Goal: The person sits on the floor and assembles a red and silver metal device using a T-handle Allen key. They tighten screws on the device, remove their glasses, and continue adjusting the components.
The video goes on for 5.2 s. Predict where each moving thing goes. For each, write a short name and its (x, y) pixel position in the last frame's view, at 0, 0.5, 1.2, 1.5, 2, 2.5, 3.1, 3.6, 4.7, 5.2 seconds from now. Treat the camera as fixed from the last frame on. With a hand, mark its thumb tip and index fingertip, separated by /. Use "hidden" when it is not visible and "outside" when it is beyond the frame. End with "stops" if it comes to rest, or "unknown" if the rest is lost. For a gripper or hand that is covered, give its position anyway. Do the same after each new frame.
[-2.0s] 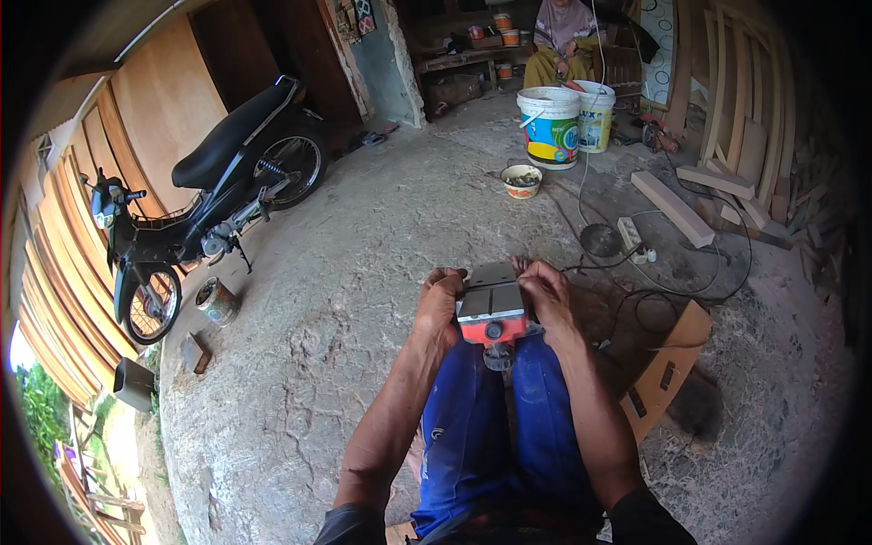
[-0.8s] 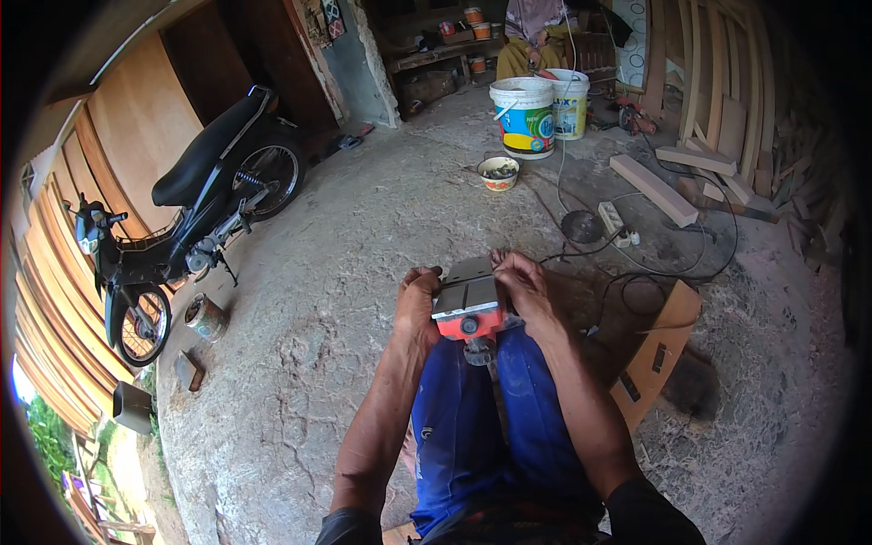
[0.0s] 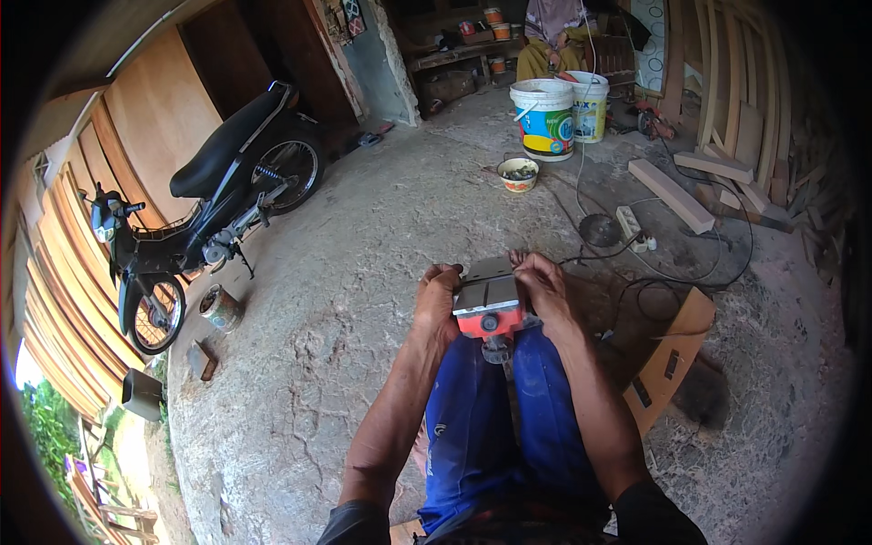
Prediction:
red and silver electric planer: (486, 300) (490, 301) (490, 301) (488, 300) (484, 301) (486, 300) (491, 301) (491, 301) (420, 335) (409, 344)
left hand: (456, 277)/(458, 267) (462, 279)/(460, 268) (457, 280)/(460, 271) (454, 280)/(458, 273) (450, 280)/(451, 273) (452, 279)/(455, 273) (456, 285)/(456, 276) (447, 275)/(455, 269) (417, 326)/(398, 314) (402, 342)/(394, 321)
right hand: (516, 273)/(520, 280) (517, 275)/(521, 279) (518, 275)/(520, 279) (517, 274)/(519, 282) (515, 277)/(512, 281) (516, 274)/(519, 281) (532, 253)/(530, 256) (534, 263)/(526, 265) (542, 375)/(543, 372) (617, 284)/(617, 276)

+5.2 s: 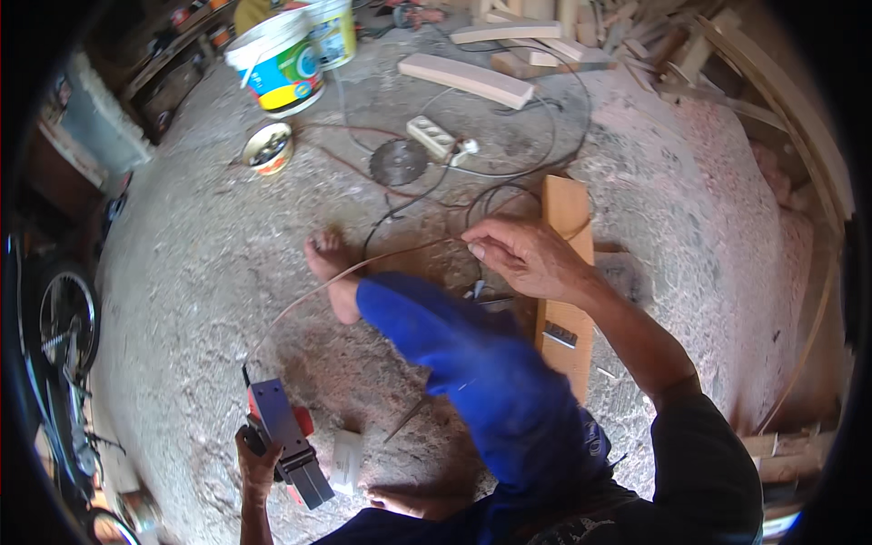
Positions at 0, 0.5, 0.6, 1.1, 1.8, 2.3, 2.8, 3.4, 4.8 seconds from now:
metal T-handle wrench: hidden (445, 312) (447, 312) (452, 278) (471, 153) (333, 450) (334, 447) (331, 448) (348, 435)
left hand: (279, 446)/(253, 427) (281, 439)/(254, 423) (285, 442)/(262, 429) (295, 436)/(263, 416) (297, 443)/(263, 426) (289, 443)/(264, 430) stops
right hand: (482, 260)/(475, 248) (480, 313)/(475, 306) (479, 317)/(476, 310) (508, 292)/(505, 284) (517, 151)/(480, 145) (403, 418)/(364, 435) (382, 421)/(354, 434) (374, 423)/(348, 435) (358, 397)/(366, 422)

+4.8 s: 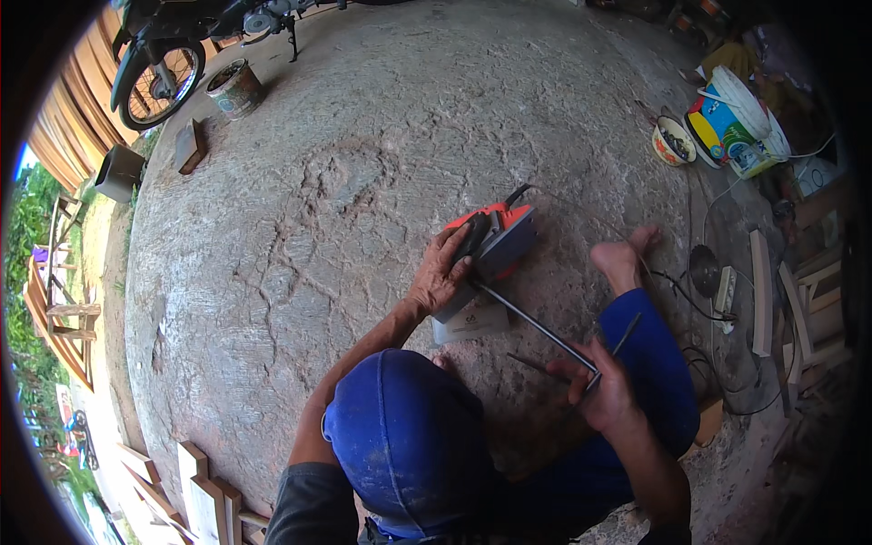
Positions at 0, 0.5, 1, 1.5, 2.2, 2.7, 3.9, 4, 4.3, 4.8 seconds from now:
right hand: (601, 335)/(562, 344) (577, 391)/(571, 355) (577, 380)/(561, 355) (574, 377)/(559, 352) (579, 377)/(568, 340) (574, 367)/(566, 342) (576, 385)/(562, 343) (575, 383)/(562, 342) (572, 376)/(562, 344) (577, 396)/(560, 359)

